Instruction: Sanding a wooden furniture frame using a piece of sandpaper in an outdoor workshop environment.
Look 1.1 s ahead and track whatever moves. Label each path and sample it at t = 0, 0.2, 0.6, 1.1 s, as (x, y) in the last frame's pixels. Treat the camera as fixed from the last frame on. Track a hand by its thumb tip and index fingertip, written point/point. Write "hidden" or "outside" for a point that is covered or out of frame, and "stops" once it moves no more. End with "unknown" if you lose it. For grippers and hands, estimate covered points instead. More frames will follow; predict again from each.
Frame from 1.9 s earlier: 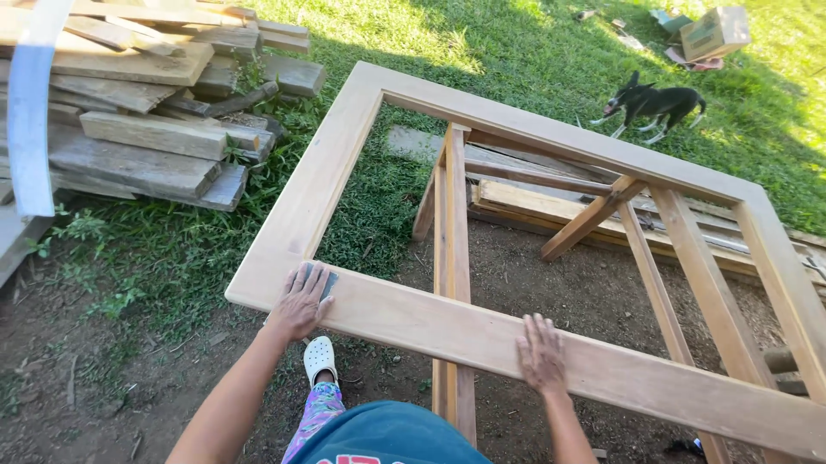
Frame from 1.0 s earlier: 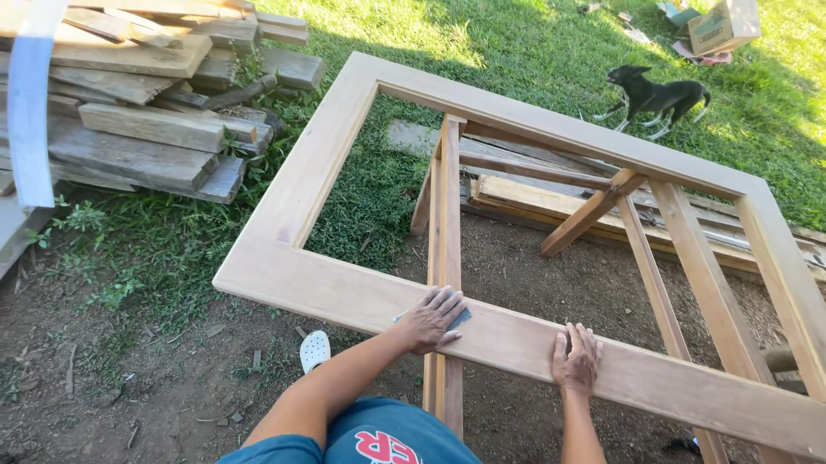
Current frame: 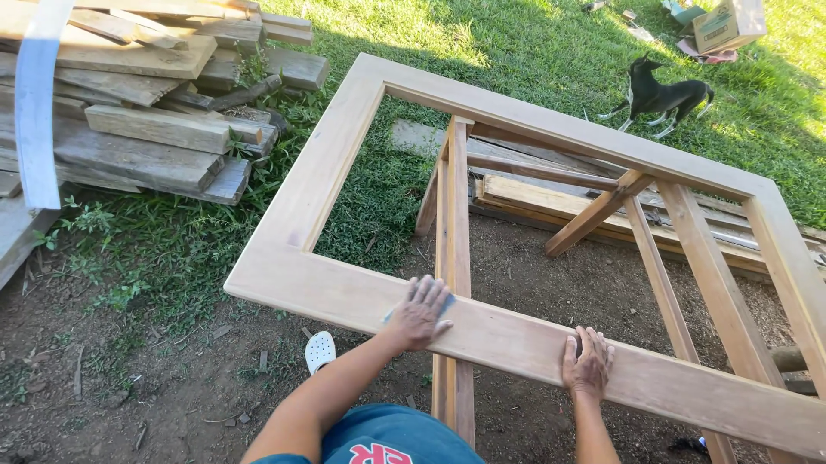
blue-gray sandpaper: (426, 307) (411, 308) (280, 273) (294, 282)
left hand: (452, 321)/(444, 284) (432, 323)/(430, 288) (302, 280)/(286, 251) (308, 284)/(302, 262)
right hand: (570, 336)/(580, 324) (573, 337)/(582, 325) (574, 339)/(583, 327) (587, 338)/(620, 342)

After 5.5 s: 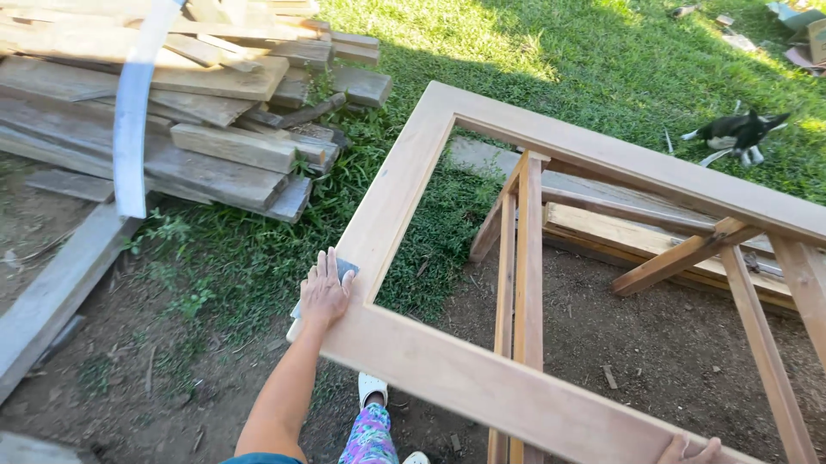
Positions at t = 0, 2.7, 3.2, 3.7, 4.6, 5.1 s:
blue-gray sandpaper: (329, 284) (349, 238) (329, 289) (351, 311) stops
left hand: (352, 273)/(327, 246) (374, 228)/(353, 203) (355, 276)/(329, 250) (382, 298)/(354, 270) stops

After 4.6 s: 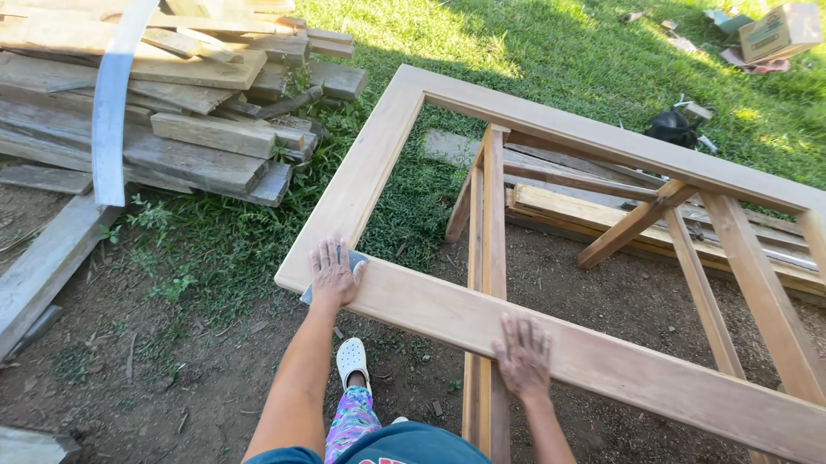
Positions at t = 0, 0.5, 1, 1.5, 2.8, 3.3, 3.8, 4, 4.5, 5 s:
blue-gray sandpaper: (336, 275) (332, 277) (372, 286) (394, 301) (418, 308) (414, 313) (522, 357) (605, 386) (470, 334) (461, 336)
left hand: (364, 262)/(339, 237) (362, 264)/(337, 239) (399, 276)/(378, 249) (426, 301)/(418, 267) (441, 288)/(417, 268) (383, 276)/(376, 255) (367, 287)/(359, 259) stops
right hand: (494, 341)/(505, 312) (619, 365)/(647, 353) (566, 326)/(597, 322) (502, 315)/(522, 293) (527, 293)/(537, 282) (407, 303)/(424, 276) (517, 341)/(532, 317) (597, 365)/(620, 346) (452, 317)/(484, 298) (442, 325)/(463, 297)

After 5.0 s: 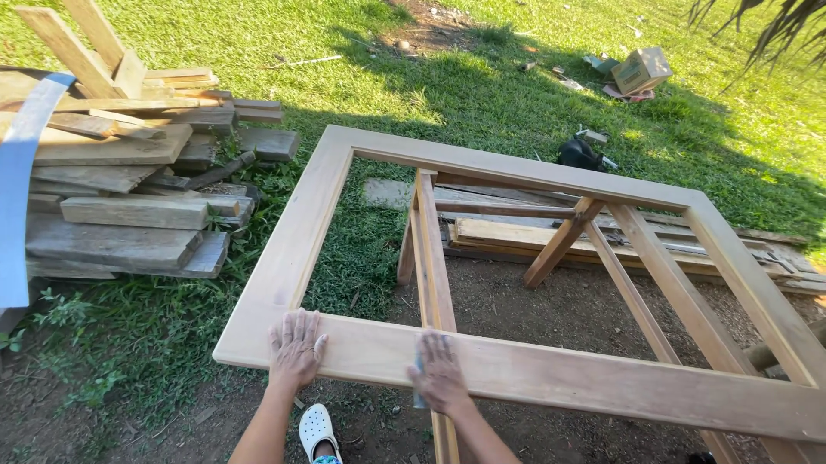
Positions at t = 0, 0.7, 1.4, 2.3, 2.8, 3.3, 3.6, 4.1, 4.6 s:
blue-gray sandpaper: (427, 371) (535, 371) (442, 373) (460, 363) (557, 380) (556, 378) (438, 370) (563, 383) (522, 369)
right hand: (407, 364)/(423, 331) (521, 347)/(557, 341) (421, 365)/(436, 334) (439, 350)/(469, 324) (541, 363)/(569, 347) (545, 360)/(578, 354) (420, 357)/(446, 329) (550, 363)/(576, 348) (503, 351)/(532, 336)

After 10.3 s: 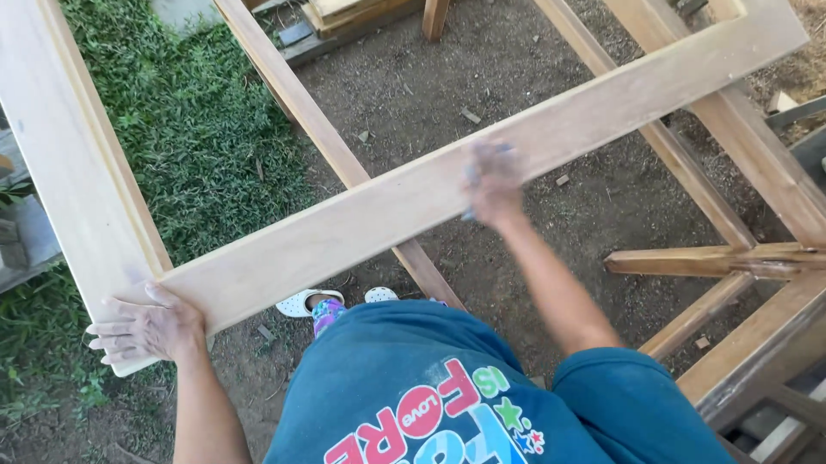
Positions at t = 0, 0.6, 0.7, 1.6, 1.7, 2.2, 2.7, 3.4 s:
blue-gray sandpaper: (485, 178) (410, 191) (377, 221) (395, 203) (371, 212) (558, 137) (385, 217) (569, 150)
right hand: (466, 180)/(476, 140) (380, 204)/(391, 158) (360, 234)/(363, 189) (362, 222)/(371, 173) (348, 234)/(349, 185) (532, 126)/(562, 99) (359, 230)/(362, 185) (552, 129)/(584, 114)

